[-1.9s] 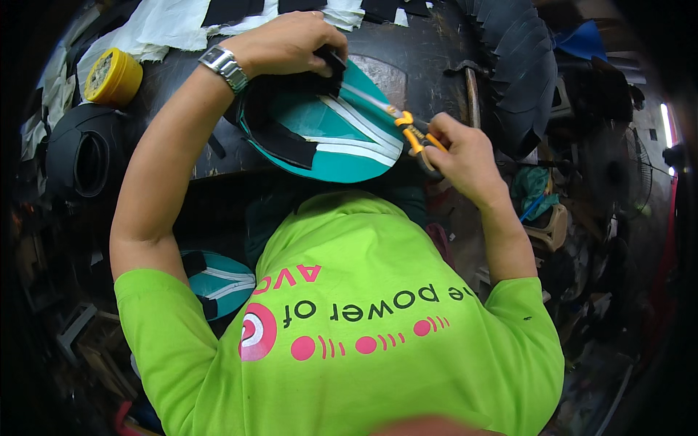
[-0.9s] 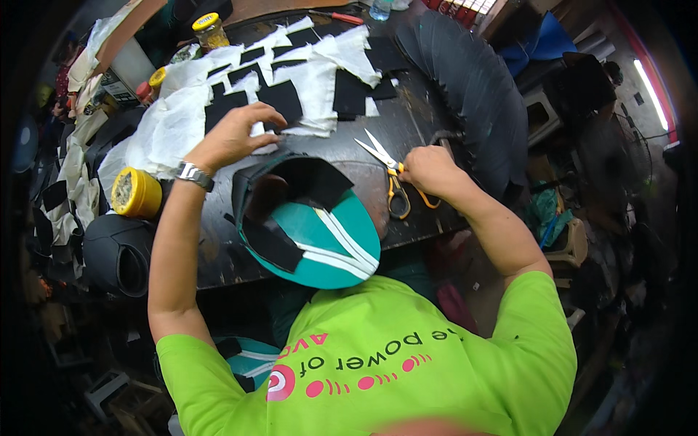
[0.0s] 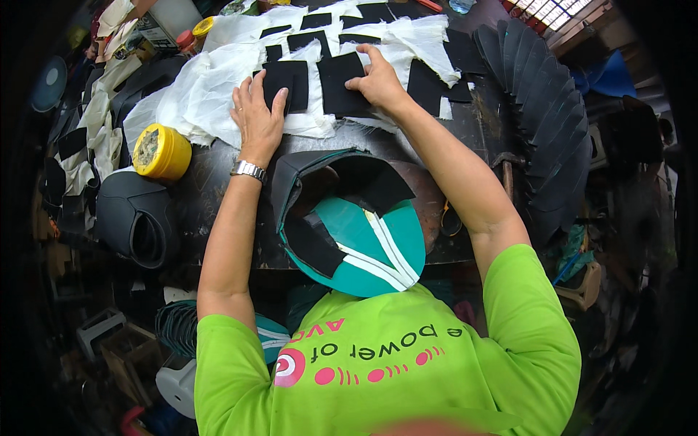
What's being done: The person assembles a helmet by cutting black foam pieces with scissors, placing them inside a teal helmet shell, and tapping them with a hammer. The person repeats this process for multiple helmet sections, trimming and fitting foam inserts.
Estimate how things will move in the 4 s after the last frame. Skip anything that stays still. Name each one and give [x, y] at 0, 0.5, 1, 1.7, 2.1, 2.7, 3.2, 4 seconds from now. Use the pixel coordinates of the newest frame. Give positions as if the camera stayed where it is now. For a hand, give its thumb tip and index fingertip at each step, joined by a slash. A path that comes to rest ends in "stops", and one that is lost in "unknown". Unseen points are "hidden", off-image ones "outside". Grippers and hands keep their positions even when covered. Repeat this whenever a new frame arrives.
teal and black shell: [349, 223] [349, 223] [349, 223] [349, 223] [349, 223] [349, 223] [358, 200] [360, 201]
black foam insert with white fabric: [360, 85] [485, 112] [421, 321] [361, 262] [376, 267] [357, 240] stops
left hand: [285, 91]/[261, 71] [283, 91]/[262, 63] [394, 362]/[420, 360] [329, 257]/[329, 229] [334, 278]/[326, 248] [319, 230]/[332, 216] [317, 222]/[326, 211] [324, 222]/[327, 209]
right hand: [342, 83]/[355, 51] [532, 83]/[535, 18] [380, 177]/[383, 132] [400, 277]/[390, 225] [407, 259]/[406, 227] [387, 223]/[387, 190] [387, 215]/[393, 183] [384, 215]/[384, 197]

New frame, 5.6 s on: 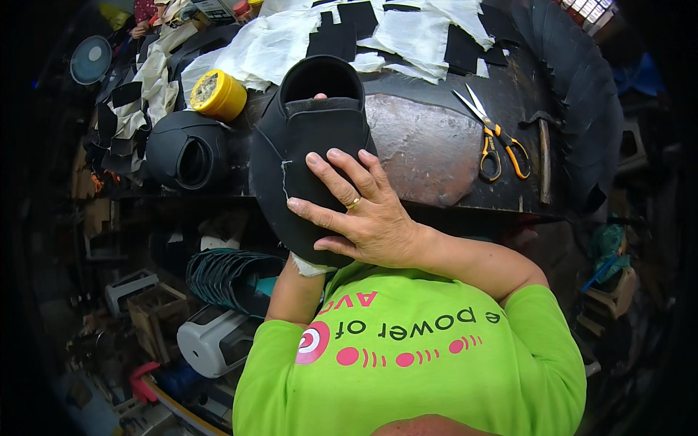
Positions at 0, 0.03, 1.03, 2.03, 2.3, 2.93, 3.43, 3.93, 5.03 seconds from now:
teal and black shell: [314, 158] [314, 158] [378, 143] [380, 137] [378, 135] [380, 136] [390, 138] [411, 149] [425, 140]
black foam insert with white fabric: [311, 265] [312, 267] [386, 194] [362, 178] [368, 175] [364, 180] [370, 177] [407, 185] [467, 155]
left hand: [337, 175]/[362, 161] [341, 175]/[361, 159] [379, 172]/[392, 147] [415, 183]/[408, 157] [400, 176]/[401, 160] [400, 181]/[416, 155] [406, 191]/[422, 168] [345, 139]/[385, 121] [398, 161]/[394, 153]
right hand: [317, 247]/[293, 202] [318, 248]/[296, 200] [421, 177]/[429, 140] [442, 167]/[417, 124] [442, 153]/[409, 140] [434, 136]/[420, 111] [434, 175]/[414, 144] [470, 134]/[477, 81] [422, 181]/[433, 133]

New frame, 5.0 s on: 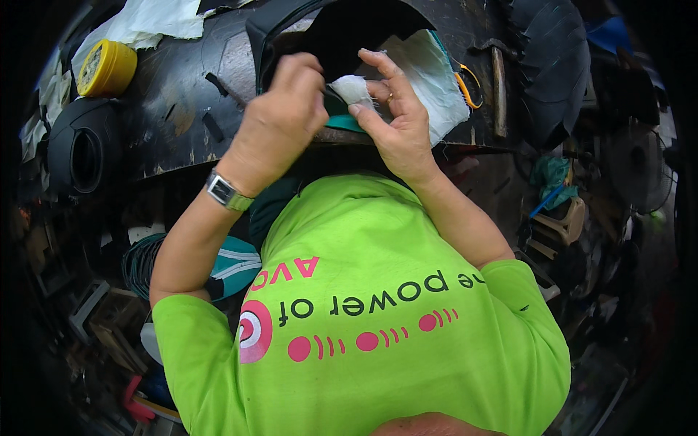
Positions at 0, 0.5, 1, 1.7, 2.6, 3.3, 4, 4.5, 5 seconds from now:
teal and black shell: [354, 65] [345, 68] [342, 69] [340, 74] [336, 71] [342, 79] [338, 58] [342, 60] [324, 91]
black foam insert with white fabric: [409, 82] [396, 84] [386, 81] [408, 85] [382, 85] [372, 105] [386, 68] [388, 72] [359, 123]
wooden-handled hammer: [498, 82] [498, 82] [498, 82] [498, 82] [498, 82] [499, 66] [338, 90] [316, 101] [397, 71]
left hand: [320, 95]/[315, 86] [306, 77]/[290, 80] [317, 119]/[316, 88] [306, 109]/[308, 84] [284, 161]/[306, 126] [301, 23]/outside [290, 31]/outside [284, 32]/outside [306, 36]/[303, 13]
right hand: [353, 116]/[363, 58] [352, 145]/[311, 120] [375, 124]/[352, 96] [345, 95]/[328, 34] [365, 128]/[323, 101] [492, 72]/[504, 56] [359, 105]/[348, 56] [324, 112]/[320, 87] [382, 108]/[376, 70]

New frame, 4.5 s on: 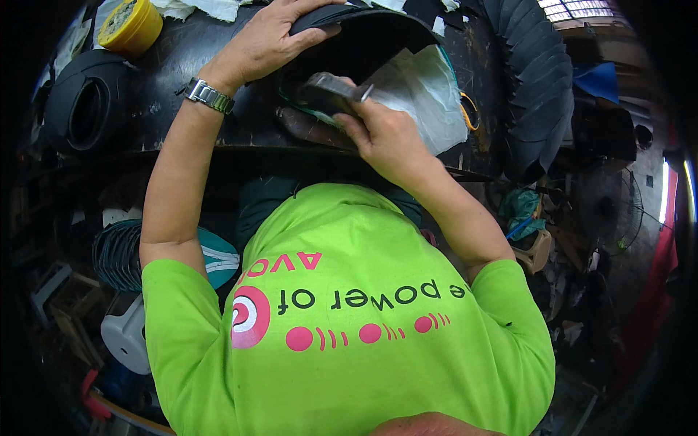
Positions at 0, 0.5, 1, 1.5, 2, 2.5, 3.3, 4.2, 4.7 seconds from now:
teal and black shell: [369, 71] [340, 97] [340, 93] [329, 102] [328, 103] [325, 115] [332, 92] [294, 73] [83, 100]
black foam insert with white fabric: [406, 89] [367, 132] [351, 142] [348, 149] [338, 151] [319, 154] [323, 152] [349, 139] hidden
wooden-handled hammer: [344, 100] [424, 88] [354, 53] [368, 68] [439, 106] [400, 77] [341, 84] [493, 78] [458, 75]
left hand: [325, 32]/outside [339, 42]/[336, 21] [365, 12]/[355, 16] [355, 21]/[346, 28] [364, 36]/[320, 28] [360, 29]/[330, 30] [352, 1]/[346, 16] outside [151, 96]/[152, 76]
right hand: [345, 113]/[346, 90] [401, 118]/[402, 85] [350, 79]/[351, 51] [365, 93]/[367, 61] [406, 139]/[409, 103] [388, 100]/[396, 76] [341, 109]/[341, 77] [479, 90]/[478, 79] [462, 89]/[469, 78]

